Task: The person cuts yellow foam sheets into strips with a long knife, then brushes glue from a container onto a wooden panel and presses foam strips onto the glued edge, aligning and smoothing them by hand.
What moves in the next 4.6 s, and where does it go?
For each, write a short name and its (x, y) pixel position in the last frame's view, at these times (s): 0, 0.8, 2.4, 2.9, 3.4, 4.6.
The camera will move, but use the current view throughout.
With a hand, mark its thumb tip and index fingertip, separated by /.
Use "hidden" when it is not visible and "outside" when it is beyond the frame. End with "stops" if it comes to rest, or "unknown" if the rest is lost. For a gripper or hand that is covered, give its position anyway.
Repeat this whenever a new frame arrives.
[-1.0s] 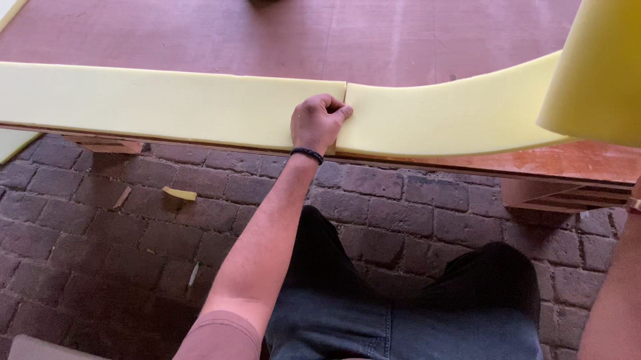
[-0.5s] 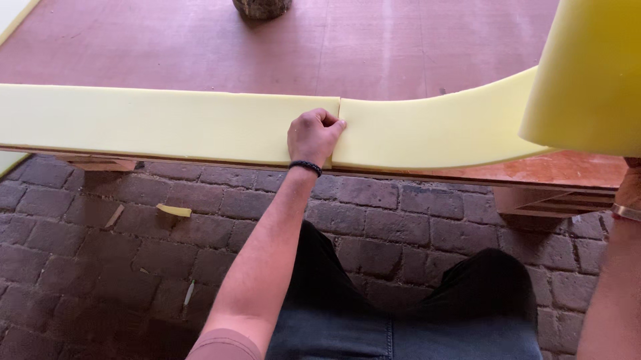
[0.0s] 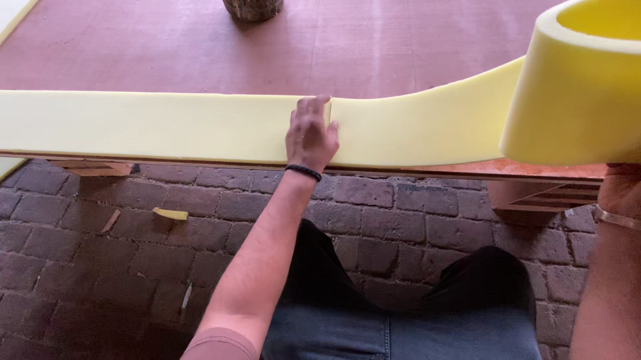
long yellow foam strip: (496, 115) (493, 130) (517, 147) (559, 161) (579, 153) (570, 147)
left hand: (336, 121)/(327, 98) (340, 133)/(341, 106) (500, 194)/(498, 133) (500, 196)/(497, 155) (587, 178)/(571, 136) outside
right hand: outside/(632, 134) outside/(640, 120) (598, 114)/(600, 103) unknown

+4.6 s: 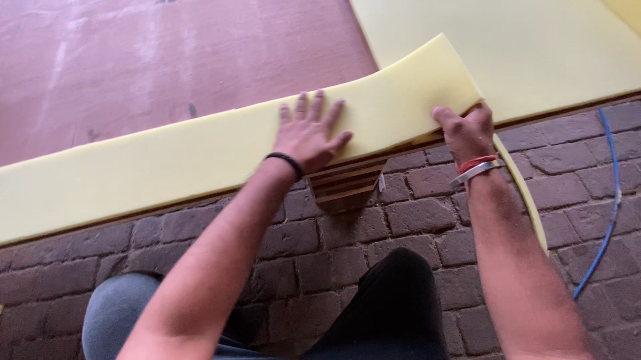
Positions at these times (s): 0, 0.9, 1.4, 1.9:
long yellow foam strip: (235, 148) (286, 127) (237, 135) (165, 151)
left hand: (353, 133)/(339, 98) (301, 128)/(286, 97) (190, 146)/(166, 119) (49, 164)/(13, 143)
right hand: (440, 112)/(444, 100) (307, 114)/(322, 83) (301, 116)/(318, 80) (229, 137)/(252, 101)

